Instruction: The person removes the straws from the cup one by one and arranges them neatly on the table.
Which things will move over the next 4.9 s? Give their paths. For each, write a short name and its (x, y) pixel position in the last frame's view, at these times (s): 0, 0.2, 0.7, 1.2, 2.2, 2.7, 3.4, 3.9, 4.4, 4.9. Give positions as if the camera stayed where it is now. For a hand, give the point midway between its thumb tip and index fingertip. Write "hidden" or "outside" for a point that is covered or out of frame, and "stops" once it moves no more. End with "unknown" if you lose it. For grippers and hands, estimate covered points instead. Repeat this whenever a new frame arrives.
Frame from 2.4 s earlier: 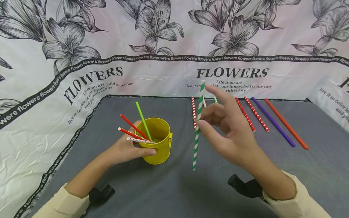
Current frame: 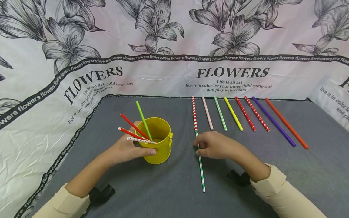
white straw with dark dots: (141, 140) (141, 140) (141, 140) (141, 140) (140, 140) (143, 141) (148, 140) (149, 145) (151, 143) (162, 131)
right hand: (198, 150) (199, 147) (197, 145) (182, 141) (146, 146) (149, 146) (151, 145) (152, 148) (153, 146) (163, 137)

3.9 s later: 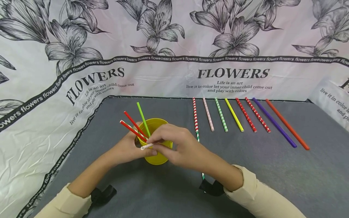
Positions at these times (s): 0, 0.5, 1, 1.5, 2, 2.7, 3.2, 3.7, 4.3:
white straw with dark dots: (150, 145) (152, 142) (163, 130) (182, 117) (196, 113) (208, 133) (212, 149) (216, 157) (220, 162)
right hand: (153, 147) (155, 146) (165, 136) (182, 123) (197, 116) (209, 119) (212, 140) (214, 148) (216, 153)

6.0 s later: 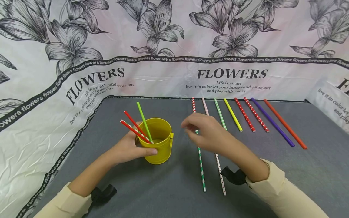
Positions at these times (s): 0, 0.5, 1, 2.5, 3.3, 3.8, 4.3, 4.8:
lime green straw: (146, 124) (146, 124) (143, 123) (151, 117) (163, 112) (179, 103) (185, 100) (190, 112)
right hand: (187, 130) (160, 128) (151, 135) (155, 126) (162, 121) (173, 114) (181, 108) (190, 112)

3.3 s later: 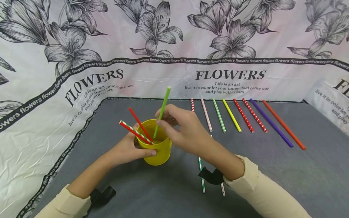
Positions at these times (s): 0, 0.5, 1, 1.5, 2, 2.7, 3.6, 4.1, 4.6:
lime green straw: (162, 113) (177, 104) (183, 101) (189, 113) (200, 125) (213, 136) (227, 149) (230, 157) (233, 161)
right hand: (161, 122) (171, 115) (180, 109) (189, 113) (201, 119) (212, 127) (222, 141) (225, 151) (228, 155)

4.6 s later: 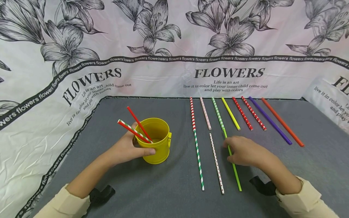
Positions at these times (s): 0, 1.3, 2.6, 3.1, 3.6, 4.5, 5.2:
lime green straw: (232, 159) (233, 161) (225, 140) stops
olive green and white striped straw: (136, 131) (136, 131) (136, 131) (134, 130) (136, 130) (138, 128) (148, 122)
right hand: (227, 154) (228, 157) (158, 136) (147, 138) (149, 139) (149, 137) (153, 130)

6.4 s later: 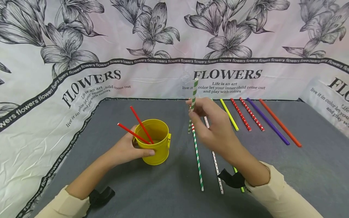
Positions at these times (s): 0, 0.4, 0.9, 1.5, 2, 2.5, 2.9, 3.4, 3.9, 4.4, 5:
olive green and white striped straw: (193, 107) (203, 115) (226, 133) (236, 142) (241, 149) (246, 156) (251, 161) stops
right hand: (193, 112) (204, 109) (221, 119) (229, 131) (236, 142) (241, 150) (244, 153) (243, 150) (208, 131) (156, 131) (147, 137)

